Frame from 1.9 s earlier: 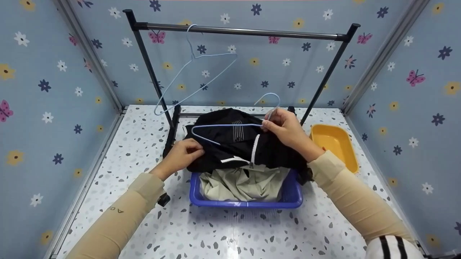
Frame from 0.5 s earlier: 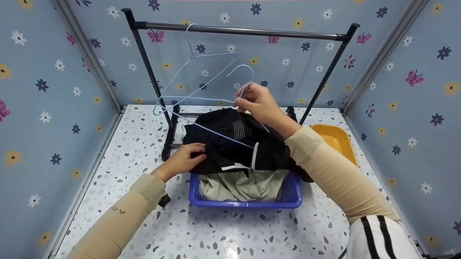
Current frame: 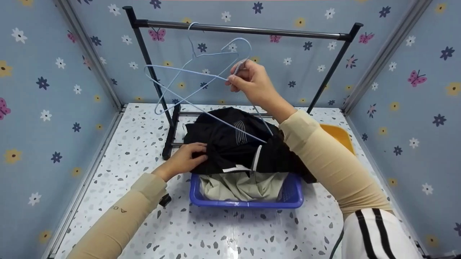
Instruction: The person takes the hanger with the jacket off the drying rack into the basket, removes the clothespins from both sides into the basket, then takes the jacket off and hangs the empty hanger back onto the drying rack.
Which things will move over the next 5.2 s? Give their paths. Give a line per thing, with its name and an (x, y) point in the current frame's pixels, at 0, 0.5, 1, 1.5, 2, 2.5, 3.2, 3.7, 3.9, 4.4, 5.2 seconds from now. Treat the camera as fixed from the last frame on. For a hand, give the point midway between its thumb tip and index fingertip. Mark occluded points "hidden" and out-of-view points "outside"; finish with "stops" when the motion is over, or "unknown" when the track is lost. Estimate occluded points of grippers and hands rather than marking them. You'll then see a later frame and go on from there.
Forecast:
light blue wire hanger: (220, 95) (234, 76) (267, 77) (295, 70) (310, 70) (310, 79) stops
left hand: (203, 151) (202, 151) (203, 151) (202, 151) (203, 151) (202, 152) (203, 152) (202, 144) (204, 141) (211, 144) (218, 160)
right hand: (225, 73) (241, 55) (273, 55) (301, 49) (314, 50) (311, 60) (315, 72) (303, 88) (294, 98) (271, 127) (260, 161)

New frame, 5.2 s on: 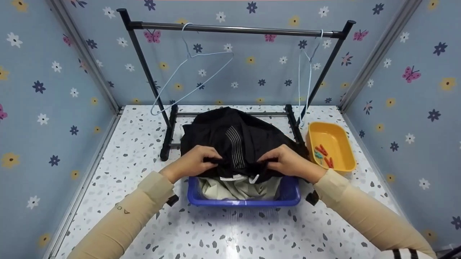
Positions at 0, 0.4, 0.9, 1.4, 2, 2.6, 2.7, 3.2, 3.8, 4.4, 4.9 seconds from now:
left hand: (216, 159) (215, 168) (231, 143) (229, 168) unknown
right hand: (257, 160) (256, 171) (247, 144) (245, 167) (246, 176) (261, 143) (269, 136) (291, 138) (289, 151) (294, 133) (275, 119)

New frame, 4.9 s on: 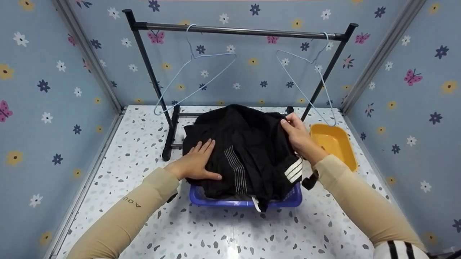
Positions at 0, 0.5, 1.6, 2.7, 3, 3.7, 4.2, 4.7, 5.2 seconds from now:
right hand: (277, 120) (240, 156) unknown

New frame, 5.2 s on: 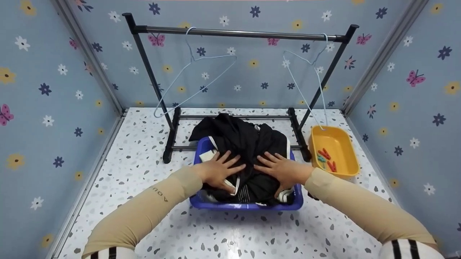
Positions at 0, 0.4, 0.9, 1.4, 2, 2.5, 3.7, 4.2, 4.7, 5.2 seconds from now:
right hand: (259, 178) (261, 143) (272, 123) (263, 125) (260, 116) (249, 124) (240, 185) (244, 154) (252, 124) (243, 125)

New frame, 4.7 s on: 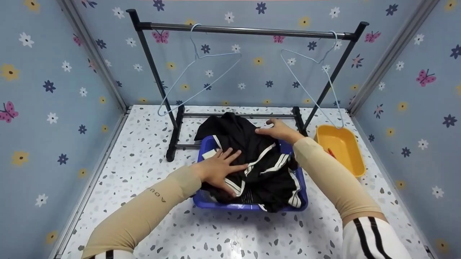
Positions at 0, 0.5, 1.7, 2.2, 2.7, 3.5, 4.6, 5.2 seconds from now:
right hand: (256, 123) (247, 124) (250, 122) (250, 145) (254, 161) (248, 142) (248, 177) unknown

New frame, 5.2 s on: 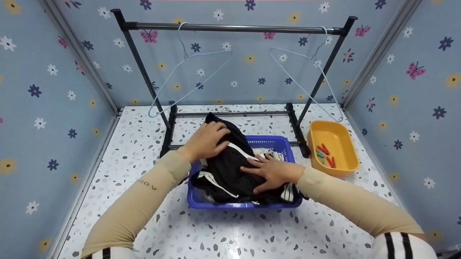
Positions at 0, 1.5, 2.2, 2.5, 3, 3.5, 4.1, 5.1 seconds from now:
left hand: (225, 134) (229, 138) (231, 164) (228, 174) (228, 177) (223, 140) (212, 132) (212, 123)

